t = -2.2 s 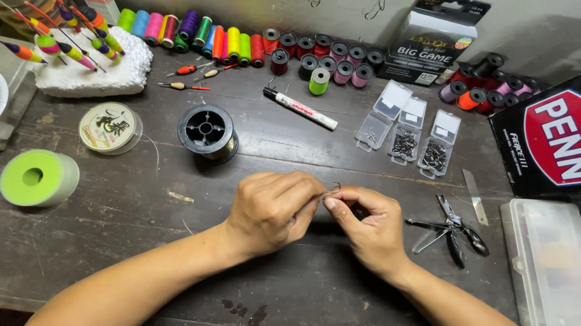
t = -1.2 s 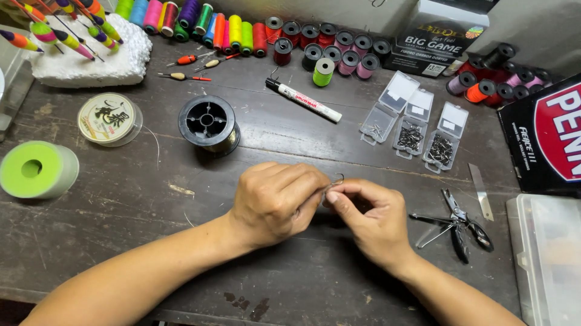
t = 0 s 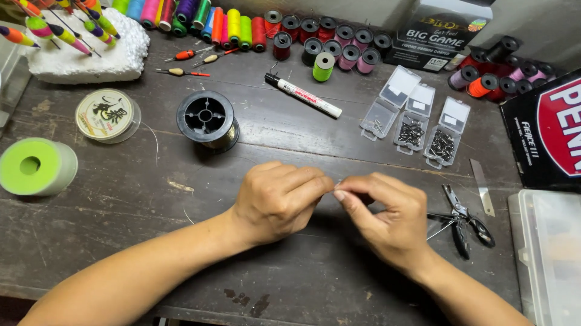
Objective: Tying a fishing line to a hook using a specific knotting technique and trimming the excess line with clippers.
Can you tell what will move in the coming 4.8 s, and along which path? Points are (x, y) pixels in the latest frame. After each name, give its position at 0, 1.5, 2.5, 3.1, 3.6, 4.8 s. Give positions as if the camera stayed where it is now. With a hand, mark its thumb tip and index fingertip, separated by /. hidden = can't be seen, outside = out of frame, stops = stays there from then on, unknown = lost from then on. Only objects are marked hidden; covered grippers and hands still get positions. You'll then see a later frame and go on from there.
small metal fishing hook: (337, 186) (344, 172) (338, 169) (334, 164) (339, 174) (339, 177)
thin clear fishing line: hidden (337, 179) (342, 173) (341, 159) (341, 171) (367, 174)
left hand: (317, 182)/(328, 186) (328, 180)/(331, 182) (336, 171)/(338, 167) (327, 168)/(327, 168) (330, 176)/(332, 179) (332, 181)/(329, 185)
right hand: (338, 193)/(338, 191) (340, 182)/(341, 181) (338, 177)/(344, 175) (361, 160)/(361, 159) (346, 180)/(348, 177) (431, 151)/(438, 149)

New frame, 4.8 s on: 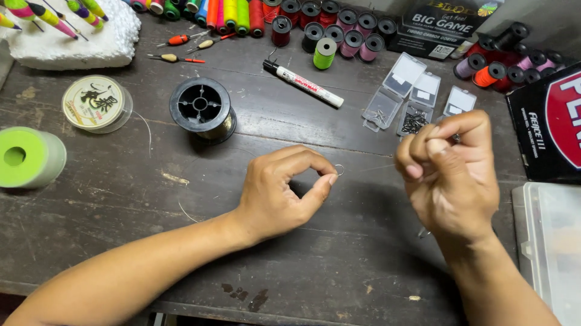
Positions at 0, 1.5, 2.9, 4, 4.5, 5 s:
small metal fishing hook: (339, 170) (343, 177) (341, 189) (342, 192) (342, 184) (341, 185)
thin clear fishing line: (369, 168) (337, 179) hidden hidden (332, 180) (331, 180)
left hand: (332, 174)/(328, 179) (337, 185)/(338, 173) (324, 180)/(337, 186) (321, 180)/(336, 189) (342, 187)/(334, 169) (337, 184)/(327, 174)
right hand: (436, 143)/(444, 141) (352, 178)/(352, 181) (344, 195)/(342, 197) (345, 195)/(348, 194) (351, 185)/(352, 190) (351, 189)/(356, 193)

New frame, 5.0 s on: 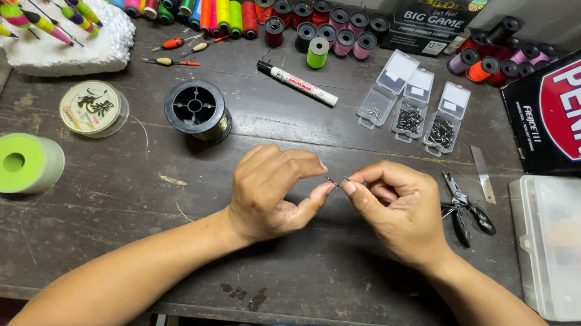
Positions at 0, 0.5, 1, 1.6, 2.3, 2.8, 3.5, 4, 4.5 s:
small metal fishing hook: (336, 182) (338, 185) (344, 178) (340, 182) (341, 177) (333, 167) (324, 156) (334, 173) (331, 177)
thin clear fishing line: (326, 177) (330, 180) (332, 173) (326, 177) (327, 174) (344, 168) (331, 172) (328, 172) (322, 174)
left hand: (330, 180)/(320, 171) (333, 181)/(325, 179) (317, 182)/(324, 155) (325, 166)/(287, 190) (322, 163)/(297, 179) (320, 163)/(316, 168) (308, 152)/(314, 157) (322, 169)/(328, 171) (321, 163)/(281, 191)
right hand: (346, 185)/(350, 189) (346, 187)/(351, 192) (354, 178)/(357, 186) (352, 182)/(354, 191) (353, 176)/(356, 184) (357, 169)/(354, 168) (349, 182)/(343, 182) (343, 168)/(339, 167) (341, 176)/(343, 179)

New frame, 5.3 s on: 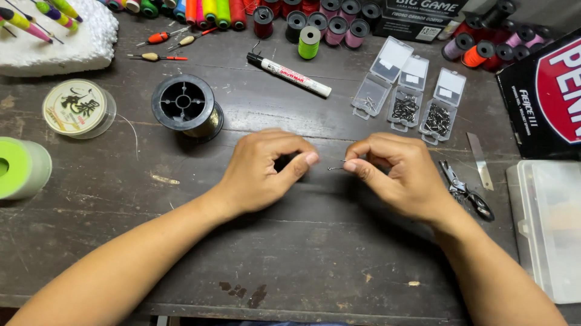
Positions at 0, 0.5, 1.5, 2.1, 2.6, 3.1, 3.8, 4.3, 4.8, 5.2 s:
small metal fishing hook: (337, 168) (336, 180) (325, 170) (323, 170) (317, 166) (316, 169) (320, 169) (322, 174) (327, 181) (327, 183)
thin clear fishing line: (323, 167) (335, 205) (343, 167) (339, 169) (316, 187) hidden hidden hidden (340, 169) (343, 166)
silver nail clippers: (446, 197) (446, 197) (446, 197) (446, 197) (446, 197) (446, 197) (446, 197) (372, 163) (368, 168) (368, 169)
left hand: (316, 152)/(314, 164) (327, 182)/(334, 171) (329, 178)/(338, 165) (326, 181)/(335, 168) (325, 177)/(326, 162) (321, 176)/(324, 163) (326, 180)/(329, 165) (328, 183)/(332, 169) (332, 190)/(336, 177) (333, 192)/(337, 177)
right hand: (345, 161)/(346, 163) (342, 173)/(343, 173) (353, 161)/(358, 163) (350, 157)/(353, 163) (371, 133)/(373, 135) (434, 167)/(436, 161) (410, 198)/(411, 186) (376, 184)/(392, 137) (373, 187)/(387, 143) (373, 187)/(387, 145)

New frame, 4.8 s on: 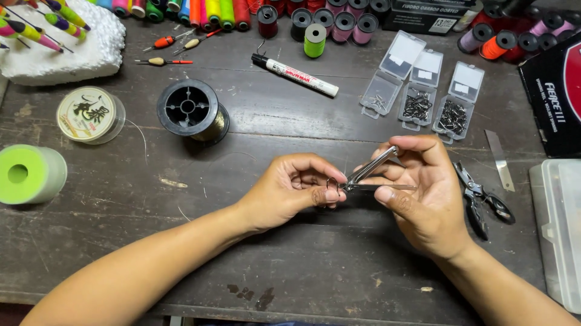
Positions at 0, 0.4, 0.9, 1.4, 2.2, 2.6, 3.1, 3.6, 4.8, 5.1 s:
thin clear fishing line: (346, 173) (349, 170) (352, 169) (354, 172) (358, 174) (357, 175) hidden hidden hidden hidden
silver nail clippers: (374, 175) (374, 176) (375, 176) (375, 176) (376, 177) (375, 176) (376, 175) (372, 177) (368, 188) (369, 191)
right hand: (381, 192)/(396, 146) (381, 192)/(396, 147) (380, 187)/(398, 151) (378, 185)/(398, 151) (379, 184)/(401, 158) (379, 184)/(396, 153) (381, 186)/(396, 148) (376, 198)/(402, 154) (373, 209)/(403, 173) (371, 206)/(404, 180)

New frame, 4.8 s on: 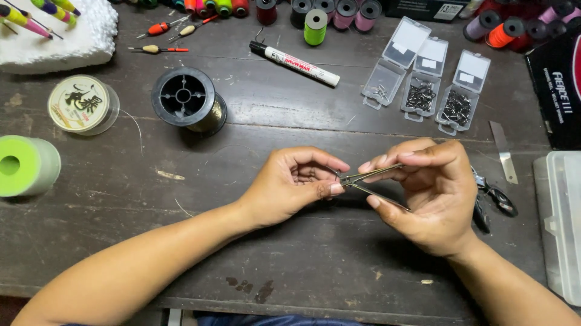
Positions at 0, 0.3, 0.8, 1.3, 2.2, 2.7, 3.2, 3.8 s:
small metal fishing hook: (338, 177) (338, 177) (338, 176) (325, 169) (379, 143) (389, 124) hidden hidden
thin clear fishing line: hidden hidden hidden hidden (352, 140) (366, 160) (364, 170) (363, 183)
silver nail clippers: (370, 180) (372, 184) (431, 154) (428, 180) hidden hidden hidden hidden
left hand: (341, 188)/(346, 171) (341, 189)/(345, 171) (341, 190)/(345, 171) (330, 167)/(334, 164) (324, 146)/(322, 150) (337, 188)/(339, 185) (342, 168)/(347, 170) (342, 182)/(339, 187)
right hand: (375, 202)/(407, 165) (373, 199)/(408, 172) (409, 160)/(447, 129) (425, 201)/(430, 152) (377, 150)/(378, 155) (388, 130)/(387, 132) (374, 137)/(373, 150) (393, 165)/(383, 182)

